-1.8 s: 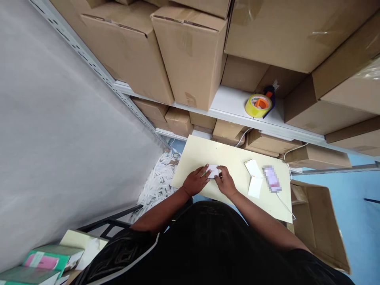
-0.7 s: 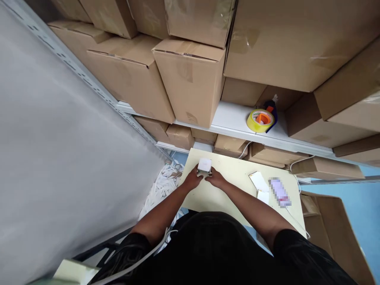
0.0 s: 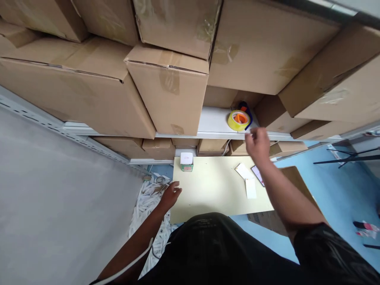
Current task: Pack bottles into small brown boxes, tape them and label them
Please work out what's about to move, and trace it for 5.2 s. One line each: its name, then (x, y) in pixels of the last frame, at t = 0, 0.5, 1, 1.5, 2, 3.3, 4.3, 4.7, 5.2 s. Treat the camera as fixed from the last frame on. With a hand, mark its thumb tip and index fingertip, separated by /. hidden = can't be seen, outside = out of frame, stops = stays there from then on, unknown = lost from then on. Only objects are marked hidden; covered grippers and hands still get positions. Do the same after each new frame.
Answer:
blue and orange tape dispenser: (240, 119) (238, 157) (237, 184) (234, 183) (235, 180) stops
left hand: (181, 187)/(180, 182) (182, 198)/(183, 194) (189, 202)/(189, 197) (219, 227)/(215, 220) outside outside unknown

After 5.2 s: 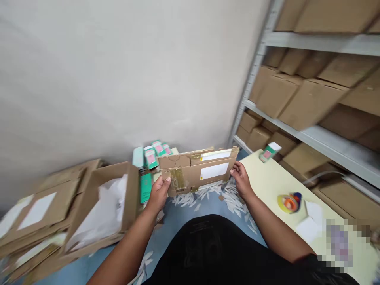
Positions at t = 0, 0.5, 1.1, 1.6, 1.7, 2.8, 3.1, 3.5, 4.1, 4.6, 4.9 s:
blue and orange tape dispenser: (290, 203) (290, 203) (290, 203) (290, 203) (290, 203) (288, 199) (287, 198) (286, 171) (277, 165) stops
small brown cardboard box: (199, 169) (259, 169) (266, 161) (272, 165) (273, 165) (272, 167) (275, 165) (272, 161) (269, 165) (265, 169) (265, 171)
left hand: (171, 177)/(174, 172) (234, 159)/(236, 156) (260, 150)/(260, 148) (264, 155)/(267, 148) (264, 154)/(269, 150) (264, 163)/(269, 166) (269, 164)/(272, 164) (273, 152)/(272, 161) (269, 154)/(269, 159) (255, 157)/(253, 160) (254, 158)/(257, 153)
right hand: (231, 170)/(233, 162) (283, 182)/(284, 180) (269, 178)/(282, 170) (274, 181)/(283, 176) (279, 179)/(284, 176) (294, 197)/(298, 201) (294, 198)/(295, 201) (293, 171)/(297, 161) (285, 168)/(284, 157) (284, 172)/(283, 160) (283, 173)/(282, 160)

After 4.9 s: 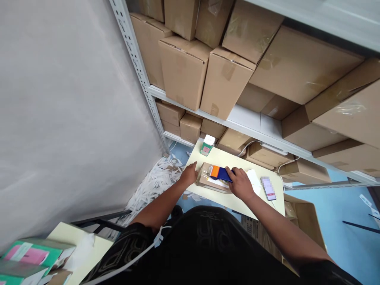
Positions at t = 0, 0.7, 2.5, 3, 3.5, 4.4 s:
blue and orange tape dispenser: (221, 174) (219, 176) (240, 195) stops
left hand: (197, 171)/(198, 161) (210, 190)/(210, 169) (208, 179)/(207, 173) (202, 181)/(200, 179) (198, 176)/(199, 174) (201, 185)/(200, 180)
right hand: (231, 181)/(225, 167) (228, 182)/(222, 169) (240, 187)/(241, 184) (229, 186)/(227, 185) (234, 184)/(229, 183) (228, 192)/(227, 192)

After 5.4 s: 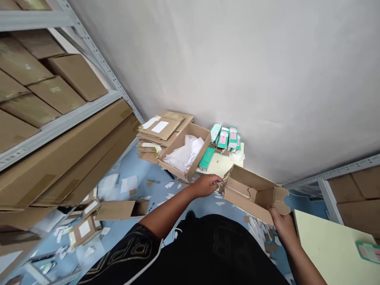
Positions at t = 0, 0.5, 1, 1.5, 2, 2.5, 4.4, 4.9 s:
green and white product box: (369, 253) (369, 253) (369, 253) (369, 253) (369, 253) (369, 253) (369, 253) (373, 245)
small brown cardboard box: (252, 194) (220, 185) (217, 176) (216, 174) (213, 174) (214, 176) hidden outside
crumpled white paper wad: hidden hidden hidden (193, 150) (193, 150) (200, 168) hidden (337, 240)
left hand: (220, 185)/(223, 183) (190, 156)/(193, 154) (188, 160)/(189, 155) (187, 142)/(185, 143) (179, 141)/(178, 141) (187, 164)/(195, 155) outside/(375, 239) outside
right hand: (269, 206)/(267, 205) (230, 191)/(231, 195) (228, 181)/(228, 185) (226, 179)/(227, 182) (224, 182)/(224, 185) (222, 183)/(222, 186) unknown

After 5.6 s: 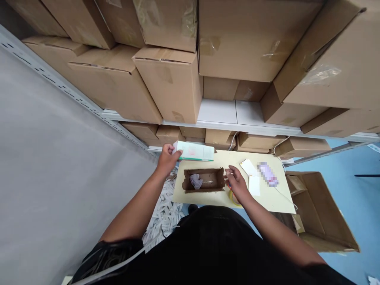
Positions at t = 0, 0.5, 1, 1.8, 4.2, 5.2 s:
green and white product box: (195, 151) (206, 179) (207, 179) (205, 179) outside outside
small brown cardboard box: (204, 180) (204, 180) (205, 184) (209, 186) outside outside
left hand: (182, 151)/(175, 150) (188, 182)/(186, 178) (189, 184)/(189, 181) (195, 191)/(193, 188) unknown
right hand: (227, 173)/(227, 169) (219, 180)/(223, 172) (220, 183)/(221, 183) (224, 184)/(223, 181) outside outside

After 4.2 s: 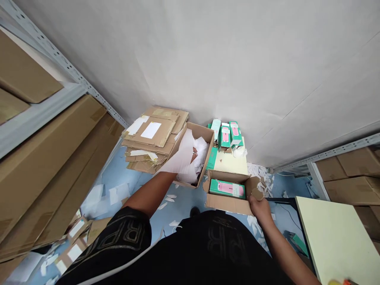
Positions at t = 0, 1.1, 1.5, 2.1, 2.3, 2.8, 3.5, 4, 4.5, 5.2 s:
green and white product box: (227, 189) (257, 200) (300, 223) (317, 224) (317, 224) (317, 224) (317, 224) (317, 224) hidden hidden
blue and orange tape dispenser: (341, 282) (341, 282) (341, 282) (341, 282) (341, 282) (341, 282) (362, 283) outside outside outside
small brown cardboard box: (232, 192) (279, 215) (342, 249) (353, 240) (350, 233) (353, 231) (363, 234) (371, 235) (368, 236) (371, 238)
crumpled white paper wad: hidden (271, 201) (319, 229) (333, 233) (333, 233) (333, 233) (333, 233) hidden hidden hidden
right hand: (249, 196)/(248, 197) (295, 233)/(290, 228) (358, 273)/(368, 267) (359, 260)/(362, 254) (357, 254)/(360, 250) (358, 252)/(375, 256) outside outside (373, 265)/(372, 265) outside

